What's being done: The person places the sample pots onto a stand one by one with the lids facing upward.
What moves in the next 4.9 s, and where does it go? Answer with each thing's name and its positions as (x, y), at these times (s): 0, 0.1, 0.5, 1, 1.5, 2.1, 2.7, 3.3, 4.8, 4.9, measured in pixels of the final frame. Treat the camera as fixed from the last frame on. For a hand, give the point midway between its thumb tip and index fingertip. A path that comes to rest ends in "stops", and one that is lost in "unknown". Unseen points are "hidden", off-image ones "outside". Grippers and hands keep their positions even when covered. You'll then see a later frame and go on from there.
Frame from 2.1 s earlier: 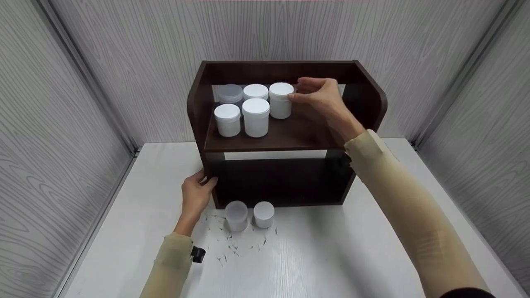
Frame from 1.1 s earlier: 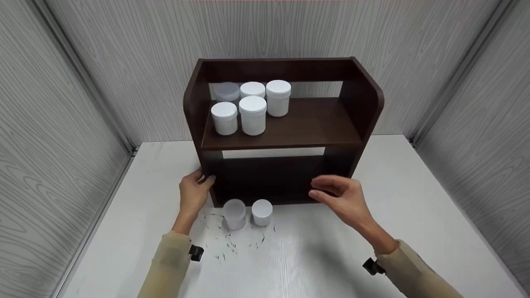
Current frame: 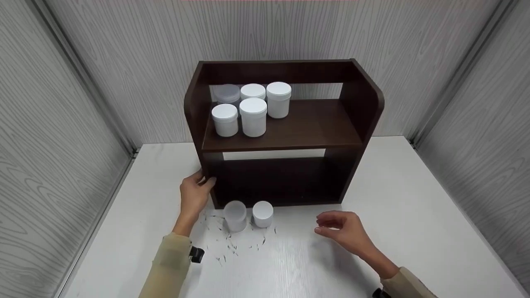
small white lidded pot: (263, 214) (263, 214) (263, 214) (263, 214) (263, 214) (263, 214) (266, 216) (283, 222) (291, 222) (293, 223)
right hand: (312, 220) (311, 220) (304, 218) (286, 212) (270, 205) (260, 206) (264, 210) (279, 216) (288, 216) (290, 216)

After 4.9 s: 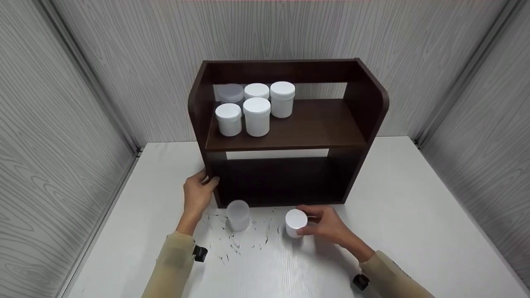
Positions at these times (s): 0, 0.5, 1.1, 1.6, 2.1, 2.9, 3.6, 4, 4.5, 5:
small white lidded pot: (296, 223) (306, 219) (309, 212) (310, 203) (313, 182) (299, 137) (288, 121) (285, 119) stops
right hand: (293, 216) (304, 212) (308, 203) (308, 195) (311, 173) (298, 127) (285, 108) (282, 107) (280, 107) (291, 114)

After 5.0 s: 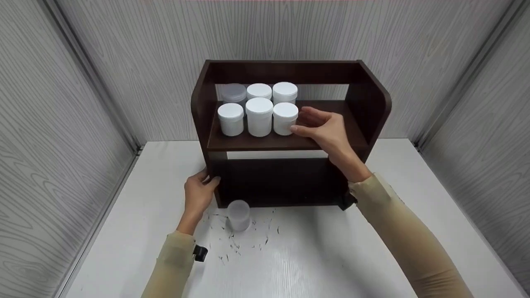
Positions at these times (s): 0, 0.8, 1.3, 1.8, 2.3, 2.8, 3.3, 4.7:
right hand: (294, 115) (316, 150) (317, 178) (318, 201) (317, 212) (302, 214) (274, 210) (237, 206)

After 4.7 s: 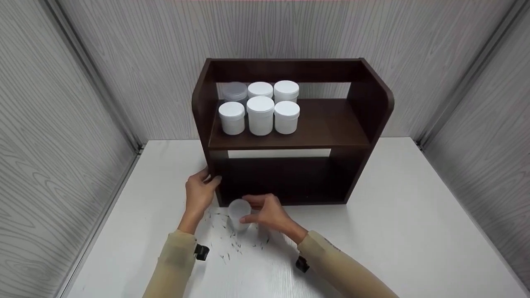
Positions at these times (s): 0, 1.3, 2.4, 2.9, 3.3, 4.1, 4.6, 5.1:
translucent plastic pot: (240, 214) (256, 216) (266, 222) (283, 220) (295, 214) (309, 191) (317, 169) (320, 134)
right hand: (238, 205) (255, 208) (265, 213) (281, 211) (295, 205) (310, 182) (319, 157) (322, 121)

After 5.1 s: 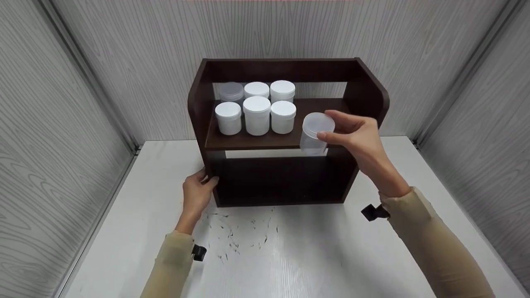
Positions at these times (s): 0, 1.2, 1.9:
translucent plastic pot: (316, 133) (306, 109) (305, 109)
right hand: (318, 121) (307, 94) (308, 93)

